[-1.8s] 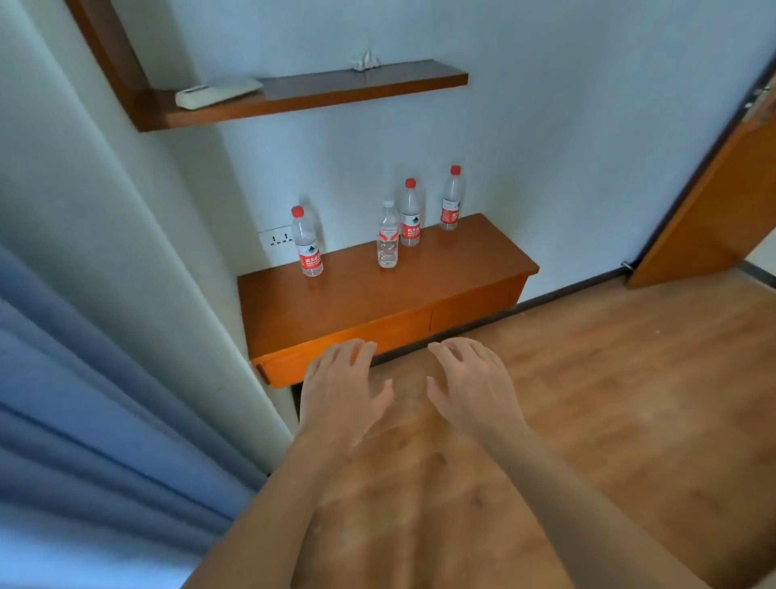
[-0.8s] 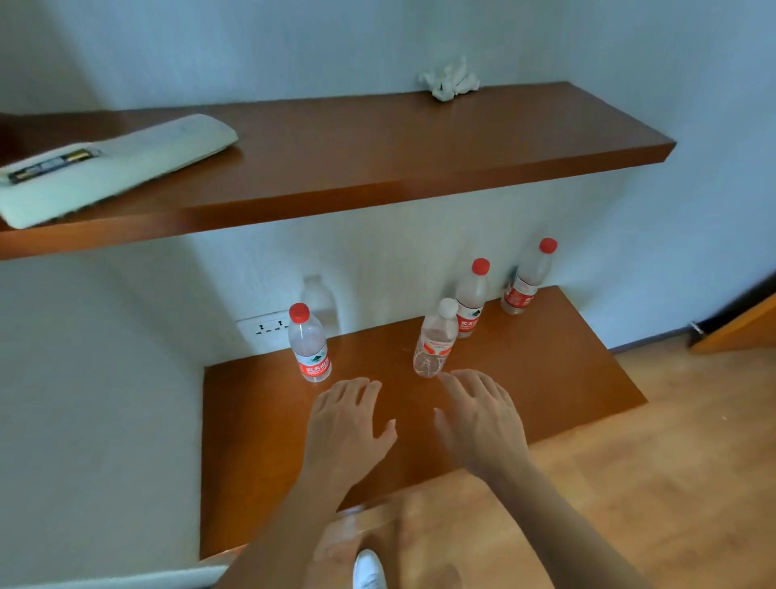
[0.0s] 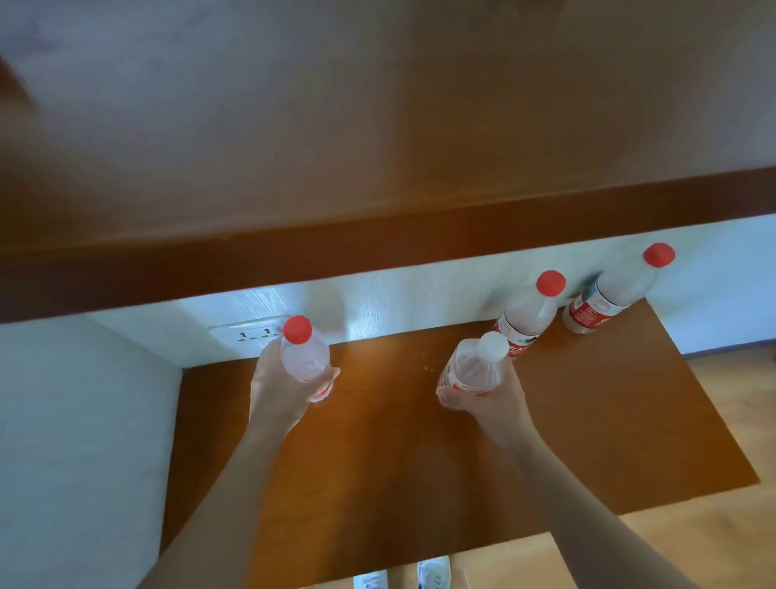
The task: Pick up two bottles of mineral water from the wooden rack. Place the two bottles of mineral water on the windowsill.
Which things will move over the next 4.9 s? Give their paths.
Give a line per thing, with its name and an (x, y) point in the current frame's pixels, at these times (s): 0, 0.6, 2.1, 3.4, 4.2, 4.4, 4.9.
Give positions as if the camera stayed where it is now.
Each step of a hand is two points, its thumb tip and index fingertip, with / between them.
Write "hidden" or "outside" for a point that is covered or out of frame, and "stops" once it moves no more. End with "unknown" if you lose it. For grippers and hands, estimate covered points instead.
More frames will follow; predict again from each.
red-capped water bottle: (307, 361) (342, 359) hidden hidden hidden hidden hidden
white-capped Wahaha bottle: (473, 369) (504, 354) hidden hidden hidden hidden hidden
left hand: (341, 372)/(298, 339) (380, 373)/(337, 328) unknown
right hand: (437, 390)/(463, 358) (455, 363)/(510, 318) unknown

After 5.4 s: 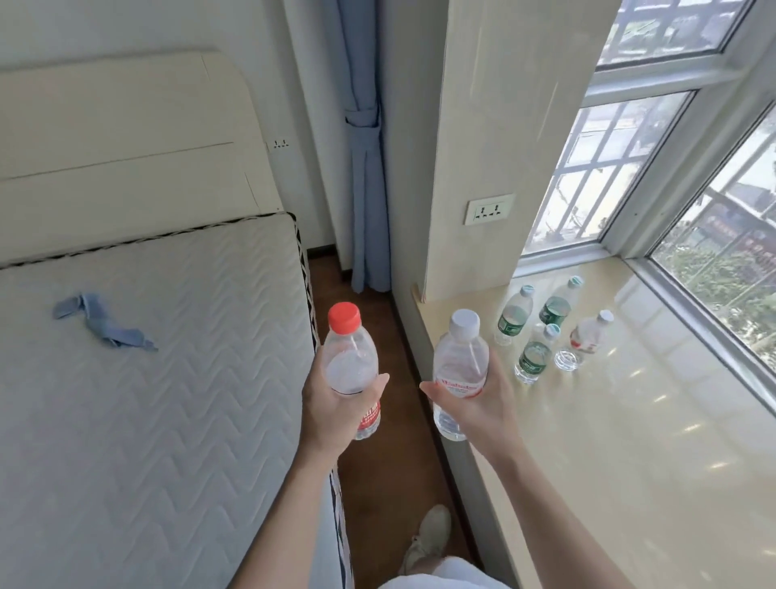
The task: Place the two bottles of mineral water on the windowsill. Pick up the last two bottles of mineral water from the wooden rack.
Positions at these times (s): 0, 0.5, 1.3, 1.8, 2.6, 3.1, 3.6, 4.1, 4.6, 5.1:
red-capped water bottle: (353, 370) (491, 251) (639, 337) (630, 388) (615, 400) (615, 402) (640, 384) stops
white-capped Wahaha bottle: (460, 373) (566, 278) (713, 407) (675, 442) (672, 453) (668, 458) (680, 429) stops
left hand: (391, 381)/(355, 344) (512, 271)/(502, 231) (643, 366)/(651, 341) (638, 413)/(634, 390) (608, 423)/(608, 406) (597, 425)/(602, 399) (600, 415)/(609, 395) (693, 358)/(724, 333) (766, 394)/outside outside
right hand: (423, 389)/(455, 352) (533, 279)/(566, 266) (663, 387)/(717, 407) (640, 422)/(677, 442) (628, 441)/(659, 450) (618, 443)/(653, 462) (649, 461)/(671, 465) (740, 402)/outside outside outside

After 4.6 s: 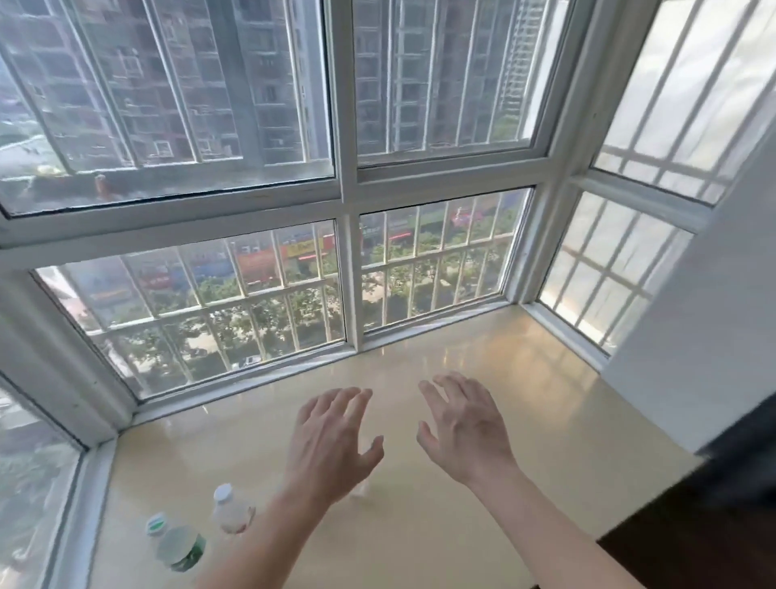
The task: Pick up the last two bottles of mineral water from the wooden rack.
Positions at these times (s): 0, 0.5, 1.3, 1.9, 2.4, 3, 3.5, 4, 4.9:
left hand: (381, 442)/(368, 399) (582, 523)/(572, 462) outside outside outside outside outside outside outside
right hand: (423, 434)/(427, 397) (667, 577)/(694, 546) outside outside outside outside outside outside outside

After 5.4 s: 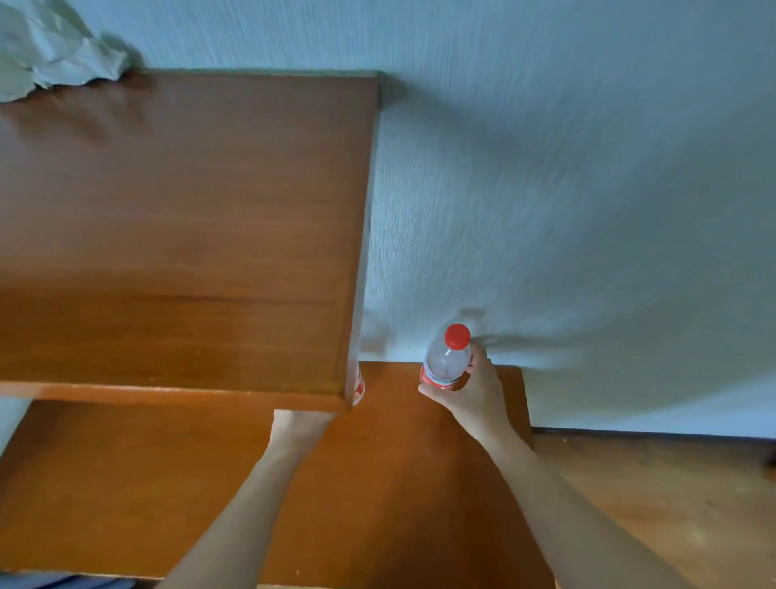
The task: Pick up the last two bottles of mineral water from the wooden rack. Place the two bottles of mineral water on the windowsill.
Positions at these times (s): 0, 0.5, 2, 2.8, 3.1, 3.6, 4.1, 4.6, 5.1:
red-capped water bottle: (345, 388) (353, 405) outside hidden hidden hidden hidden hidden hidden
red-capped water bottle: (446, 359) (445, 361) outside hidden hidden hidden hidden hidden hidden
right hand: (419, 393)/(451, 350) (416, 376)/(454, 343) outside unknown

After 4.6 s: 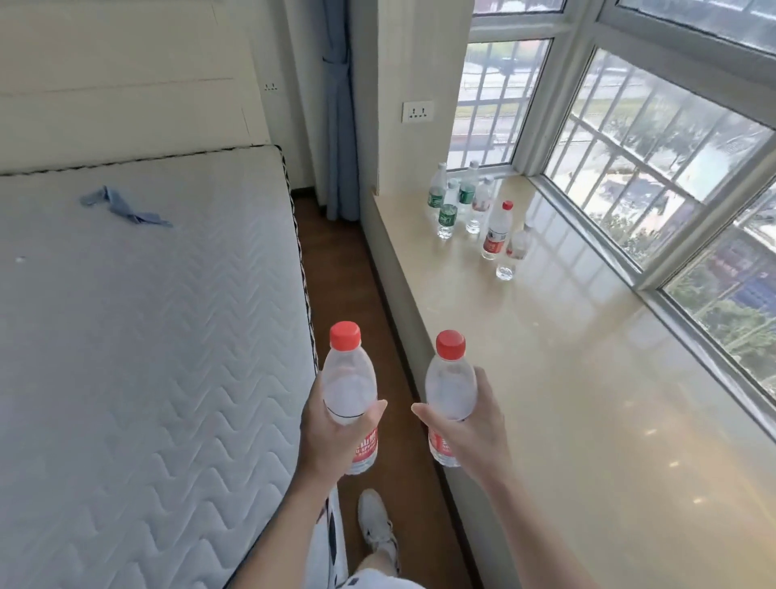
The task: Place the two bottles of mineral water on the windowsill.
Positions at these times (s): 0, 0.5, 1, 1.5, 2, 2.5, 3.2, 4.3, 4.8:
red-capped water bottle: (350, 397) (306, 208) (318, 133) (371, 75) (439, 86) (473, 142) (477, 215) (472, 230) (472, 235)
red-capped water bottle: (450, 397) (378, 224) (366, 151) (404, 95) (461, 98) (485, 166) (487, 227) (488, 251) (487, 255)
left hand: (385, 407)/(347, 368) (335, 240)/(311, 225) (339, 169)/(318, 155) (385, 112)/(373, 97) (445, 122)/(448, 118) (465, 182)/(474, 171) (475, 239)/(479, 234) (457, 256)/(470, 248) (454, 259)/(468, 251)
right hand: (415, 409)/(448, 378) (359, 250)/(383, 228) (351, 177)/(368, 161) (391, 125)/(407, 112) (445, 127)/(468, 131) (467, 202)/(485, 200) (476, 241)/(500, 247) (468, 270)/(486, 274) (465, 274)/(481, 279)

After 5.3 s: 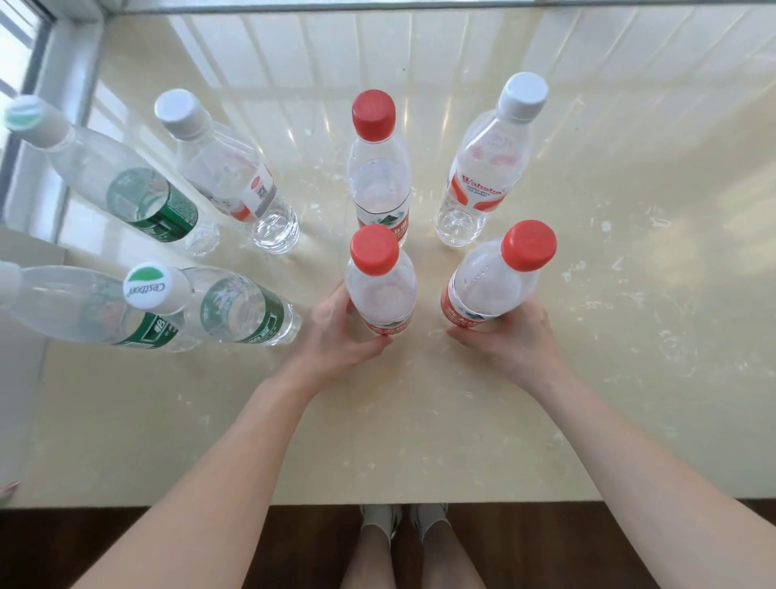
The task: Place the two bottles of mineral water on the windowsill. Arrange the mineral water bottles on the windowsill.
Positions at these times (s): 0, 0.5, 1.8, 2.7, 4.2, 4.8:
red-capped water bottle: (493, 279) (461, 273) stops
green-label water bottle: (218, 305) (218, 305) (203, 305) (195, 308) stops
green-label water bottle: (121, 182) (121, 182) (121, 182) (121, 182) (99, 172) outside
white-capped bottle with red and white label: (230, 176) (230, 176) (230, 176) (230, 176) (178, 164) (109, 134)
left hand: (387, 339)/(375, 293) (297, 469)/(278, 405) (70, 329)/(57, 256) (38, 373)/(26, 251) (78, 181)/(78, 124) outside
right hand: (447, 333)/(467, 300) (479, 458)/(498, 403) (149, 347)/(201, 253) (196, 373)/(214, 236) (195, 203)/(206, 146) (214, 149)/(217, 59)

